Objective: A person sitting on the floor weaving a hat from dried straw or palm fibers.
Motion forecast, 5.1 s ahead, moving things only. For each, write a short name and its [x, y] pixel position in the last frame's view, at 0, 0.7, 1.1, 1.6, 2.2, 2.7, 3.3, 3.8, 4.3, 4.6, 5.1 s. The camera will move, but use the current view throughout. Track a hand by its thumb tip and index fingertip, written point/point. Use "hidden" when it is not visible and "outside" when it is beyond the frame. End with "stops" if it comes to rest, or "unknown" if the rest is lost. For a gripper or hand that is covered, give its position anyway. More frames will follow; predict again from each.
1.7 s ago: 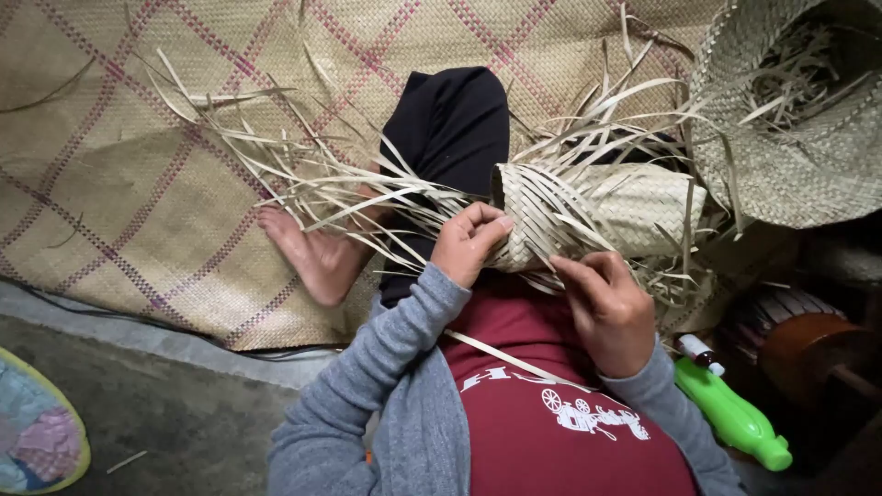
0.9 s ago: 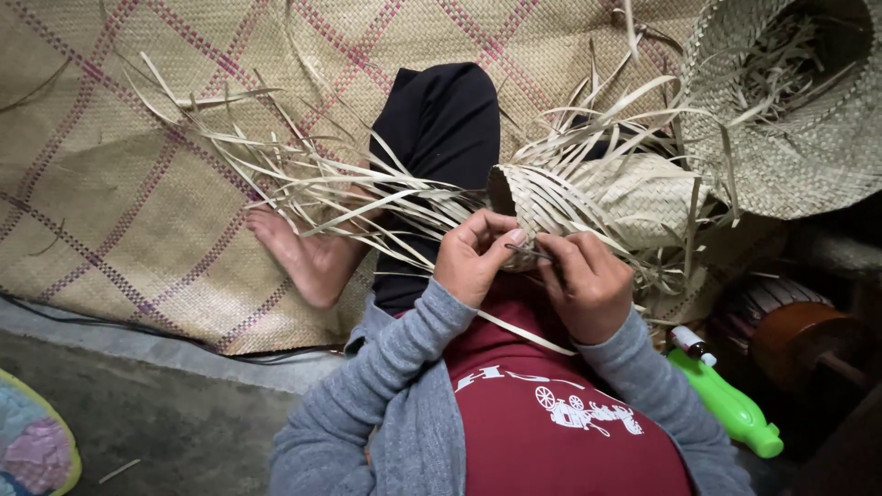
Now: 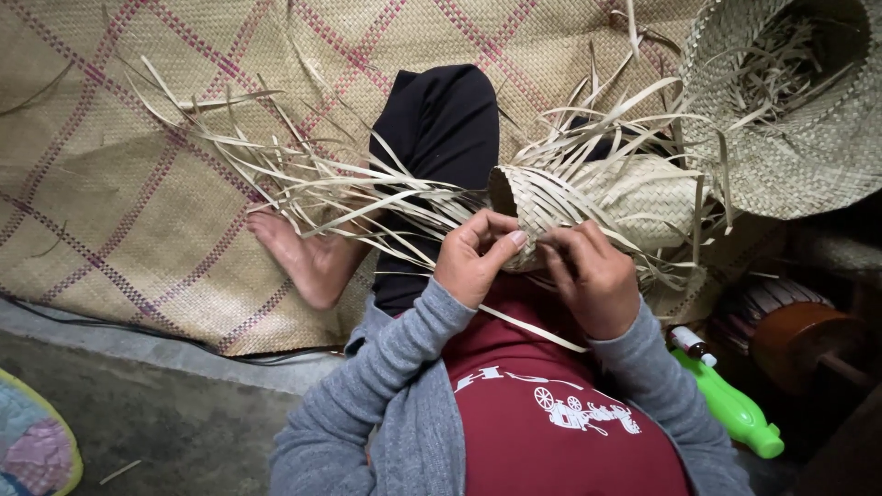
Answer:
partly woven straw hat: [590, 207] [590, 207] [590, 207] [590, 198] [595, 198] [596, 195] [593, 193] [590, 196] [591, 197] [594, 199] [605, 197]
left hand: [523, 239]/[520, 226] [523, 239]/[521, 228] [516, 231]/[513, 220] [497, 202]/[495, 192] [515, 220]/[506, 199] [515, 223]/[512, 208] [506, 234]/[510, 215] [505, 233]/[514, 217] [508, 238]/[515, 222] [503, 231]/[512, 214] [506, 230]/[516, 240]
right hand: [549, 243]/[544, 238] [553, 250]/[547, 239] [556, 264]/[549, 256] [560, 264]/[546, 255] [556, 261]/[540, 251] [549, 257]/[537, 248] [552, 263]/[539, 251] [552, 260]/[537, 251] [548, 255]/[535, 249] [537, 253]/[537, 246] [538, 250]/[540, 245]

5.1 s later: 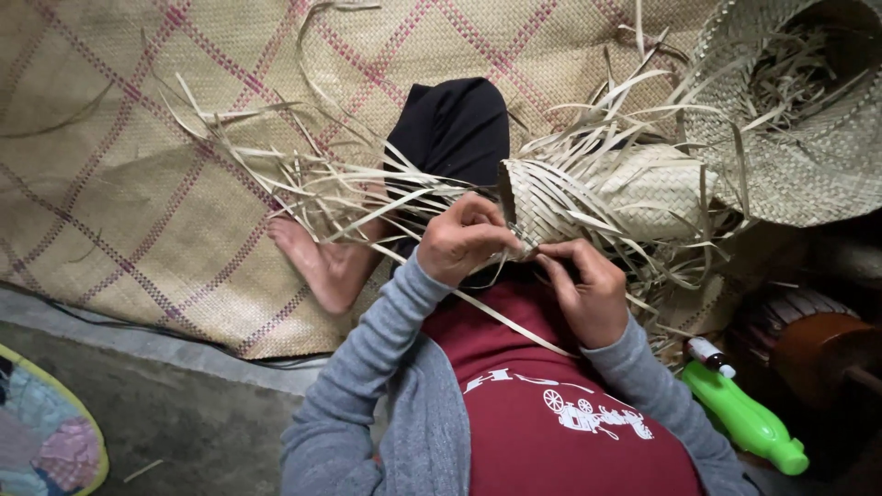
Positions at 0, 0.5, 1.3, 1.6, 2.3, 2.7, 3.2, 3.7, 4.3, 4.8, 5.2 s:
partly woven straw hat: [601, 200] [608, 197] [609, 190] [609, 190] [609, 190] [609, 190] [609, 190] [609, 190] [609, 183] stops
long straw strip: [493, 276] [315, 303] [500, 292] [512, 294] [489, 324] [464, 294] [517, 317] [481, 241] [495, 316] [503, 327] [521, 333]
left hand: [507, 236]/[517, 245] [383, 280]/[372, 271] [529, 257]/[527, 251] [524, 260]/[522, 249] [532, 249]/[529, 241] [491, 176]/[491, 177] [532, 251]/[528, 243] [504, 153]/[498, 148] [494, 207]/[494, 206] [503, 226]/[502, 219] [517, 233]/[515, 226]
right hand: [540, 255]/[542, 250] [536, 250]/[535, 247] [528, 267]/[537, 244] [520, 271]/[537, 249] [524, 262]/[533, 255] [478, 353]/[480, 351] [521, 274]/[517, 283] [480, 323]/[489, 323] [541, 246]/[547, 230] [547, 249]/[550, 243] [559, 248]/[548, 241]

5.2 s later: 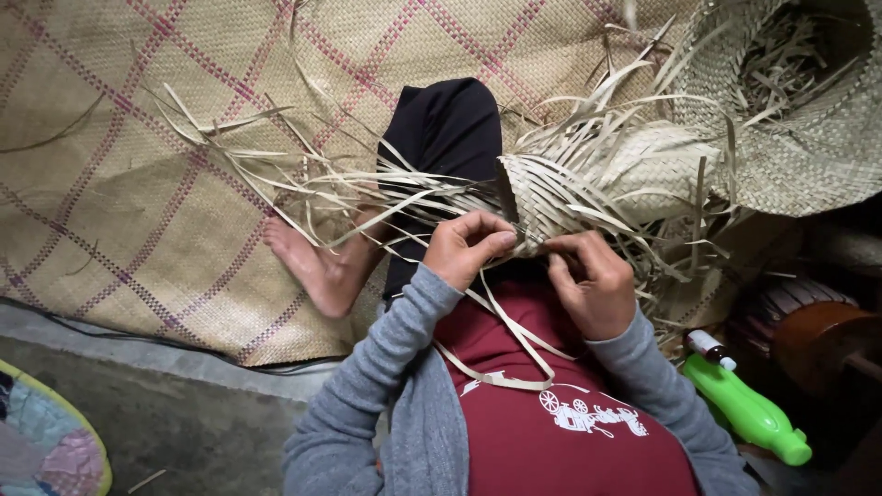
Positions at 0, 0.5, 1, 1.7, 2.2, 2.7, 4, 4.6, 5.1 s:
long straw strip: [521, 339] [518, 338] [521, 335] [516, 334] [501, 331] [486, 328] [405, 243] [396, 253] [394, 241]
left hand: [515, 238]/[512, 230] [517, 237]/[514, 228] [526, 236]/[520, 221] [524, 238]/[520, 223] [520, 238]/[518, 231] [478, 238]/[493, 215] [528, 257]/[508, 214] [525, 239]/[506, 224] [516, 229]/[507, 223]
right hand: [556, 253]/[545, 247] [559, 254]/[549, 248] [558, 256]/[545, 251] [548, 252]/[550, 247] [554, 257]/[545, 243] [557, 262]/[542, 243] [547, 261]/[544, 245] [536, 260]/[531, 241] [541, 261]/[526, 248]

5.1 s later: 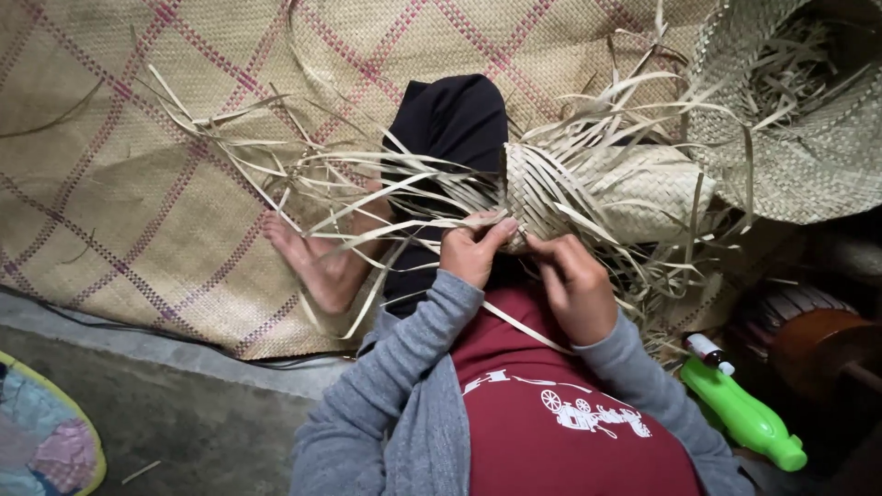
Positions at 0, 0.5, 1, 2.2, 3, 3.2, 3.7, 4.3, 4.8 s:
left hand: [516, 226]/[507, 219] [516, 225]/[508, 218] [532, 241]/[518, 229] [519, 226]/[514, 224] [515, 224]/[510, 223] [509, 221]/[505, 221] [524, 228]/[516, 222] [523, 223]/[512, 232] [517, 217]/[509, 213]
right hand: [540, 259]/[526, 245] [545, 262]/[533, 248] [543, 261]/[537, 246] [547, 268]/[540, 257] [558, 272]/[547, 265] [555, 285]/[549, 275] [565, 276]/[556, 267] [560, 278]/[551, 270] [565, 286]/[556, 277]

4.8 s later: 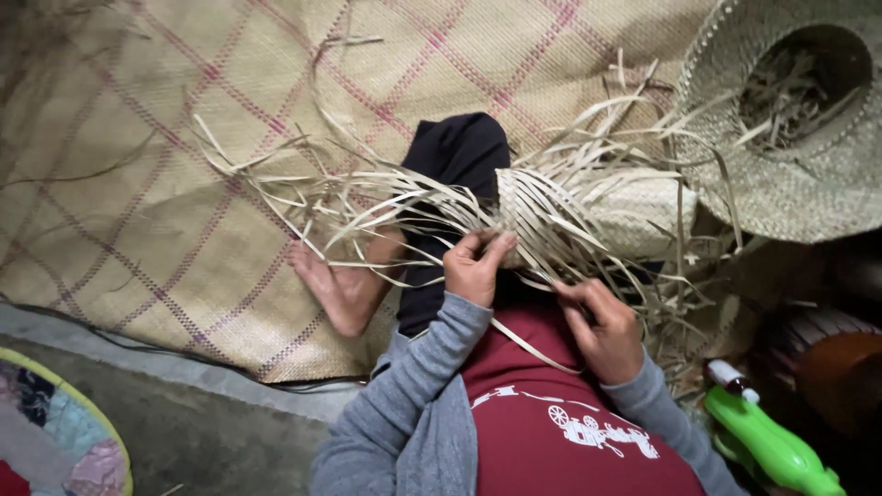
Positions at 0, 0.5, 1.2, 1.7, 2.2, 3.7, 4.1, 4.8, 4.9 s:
partly woven straw hat: [593, 216] [583, 208] [579, 232] [590, 219] [575, 213] [590, 229] [602, 231] [593, 238] [592, 236]
left hand: [518, 237]/[511, 235] [496, 219]/[493, 215] [497, 240]/[490, 236] [503, 239]/[493, 234] [499, 236]/[493, 224] [489, 243]/[494, 237] [500, 248]/[499, 239] [505, 239]/[496, 242] [504, 231]/[501, 234]
right hand: [566, 303]/[557, 294] [603, 333]/[596, 321] [774, 418]/[802, 412] [507, 232]/[510, 220] [490, 205]/[505, 206] [650, 374]/[653, 360] [544, 296]/[554, 283] [533, 283]/[544, 278] [535, 280]/[543, 275]

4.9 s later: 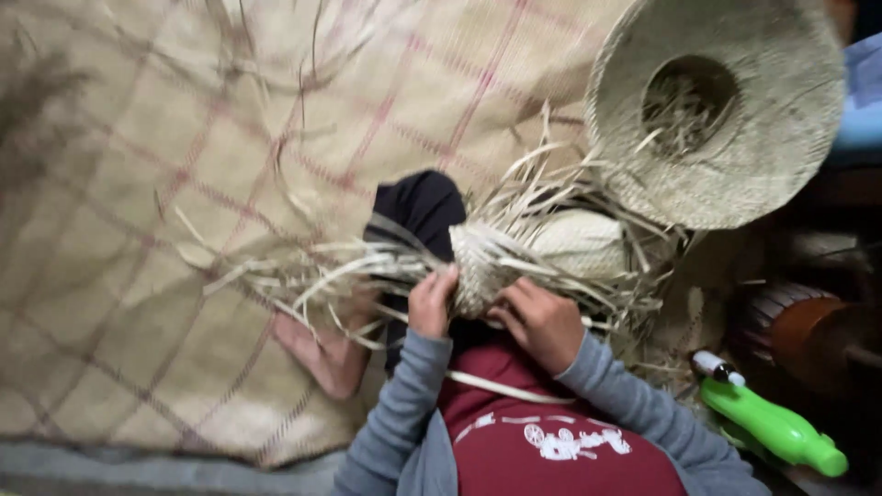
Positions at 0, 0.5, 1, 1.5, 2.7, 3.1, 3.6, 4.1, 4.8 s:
partly woven straw hat: [537, 258] [526, 247] [526, 244] [528, 244] [524, 240] [525, 237] [526, 240] [532, 239] [512, 238]
left hand: [459, 269]/[459, 272] [474, 292]/[465, 282] [467, 280]/[459, 278] [462, 276]/[446, 272] [462, 279]/[436, 280] [460, 277]/[450, 271] [464, 274]/[456, 274] [457, 273]/[449, 267] [476, 288]/[464, 279]
right hand: [493, 310]/[499, 304] [485, 300]/[490, 294] [483, 302]/[497, 297] [573, 342]/[588, 336] [478, 297]/[490, 291] [477, 293]/[482, 290] [527, 324]/[534, 318] [596, 343]/[605, 338] [488, 292]/[487, 288]

